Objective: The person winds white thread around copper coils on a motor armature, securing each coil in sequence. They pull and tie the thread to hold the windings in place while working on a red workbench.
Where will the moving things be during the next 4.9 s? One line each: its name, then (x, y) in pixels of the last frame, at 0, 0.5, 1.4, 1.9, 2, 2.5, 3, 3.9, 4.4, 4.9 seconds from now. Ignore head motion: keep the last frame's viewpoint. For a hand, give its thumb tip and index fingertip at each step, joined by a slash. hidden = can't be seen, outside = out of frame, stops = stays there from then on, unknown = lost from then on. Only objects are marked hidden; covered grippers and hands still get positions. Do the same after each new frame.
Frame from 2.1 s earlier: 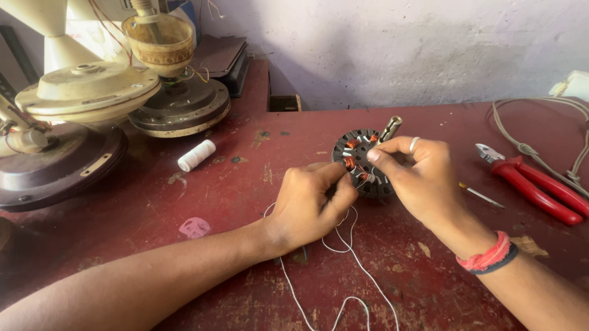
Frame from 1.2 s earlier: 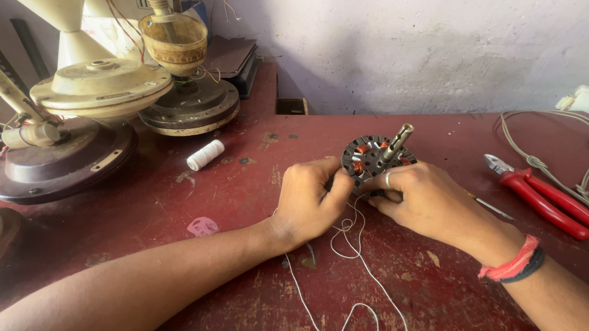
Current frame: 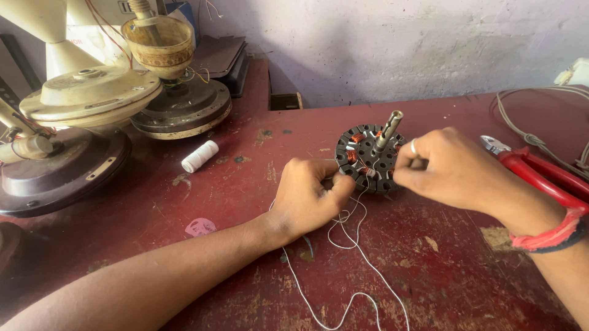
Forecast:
left hand: (342, 177)/(334, 191) (342, 178)/(332, 195) (348, 175)/(343, 193) (348, 176)/(344, 190) (346, 174)/(341, 189) (346, 171)/(343, 183) (351, 180)/(345, 187) (344, 171)/(342, 182) (344, 179)/(340, 162) (351, 192)/(357, 167)
right hand: (395, 176)/(398, 175) (393, 167)/(397, 170) (390, 170)/(394, 171) (388, 170)/(391, 171) (387, 170)/(390, 171) (367, 193)/(355, 174) (367, 188)/(359, 170) (365, 191)/(358, 173) (382, 187)/(378, 175) (390, 191)/(390, 183)

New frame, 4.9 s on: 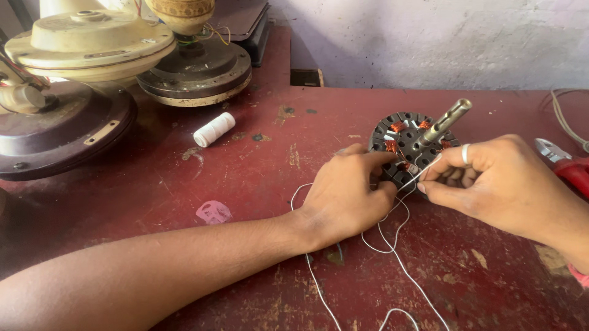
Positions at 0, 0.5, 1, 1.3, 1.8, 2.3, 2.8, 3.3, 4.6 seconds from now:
loose length of white thread: (393, 250) (395, 251) (395, 250) (396, 250) (395, 250) (393, 248) (392, 246) (390, 244) (393, 236)
left hand: (386, 188)/(393, 159) (389, 191)/(393, 162) (391, 191)/(394, 162) (391, 192)/(394, 163) (397, 177)/(395, 164) (404, 191)/(387, 201) (398, 183)/(378, 196) (397, 180)/(381, 189) (382, 161)/(376, 169)
right hand: (425, 191)/(425, 181) (424, 189)/(421, 177) (425, 195)/(422, 180) (429, 188)/(429, 175) (417, 192)/(411, 174) (420, 189)/(413, 169) (425, 173)/(420, 156) (418, 159)/(414, 157) (424, 145)/(422, 139)

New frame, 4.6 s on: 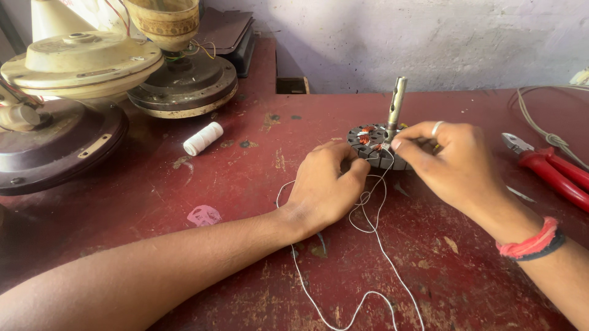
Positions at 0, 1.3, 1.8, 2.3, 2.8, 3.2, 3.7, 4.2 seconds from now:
black motor armature with copper coils and steel shaft: (382, 146) (376, 143) (391, 134) (393, 141) (398, 141) (398, 141) (390, 141) (388, 140)
loose length of white thread: (375, 231) (372, 224) (370, 224) (371, 224) (372, 223) (359, 222) (366, 220) (364, 218)
left hand: (360, 160)/(356, 168) (357, 164)/(357, 149) (355, 136)/(355, 128) (354, 141)/(350, 132) (334, 136)/(338, 126) (377, 181)/(362, 186) (341, 135)/(335, 127) (346, 159)/(340, 134)
right hand: (400, 144)/(399, 139) (383, 134)/(380, 124) (377, 158)/(365, 147) (377, 159)/(376, 148) (365, 176)/(363, 173) (313, 327)/(302, 310) (371, 166)/(369, 135) (380, 165)/(371, 141)

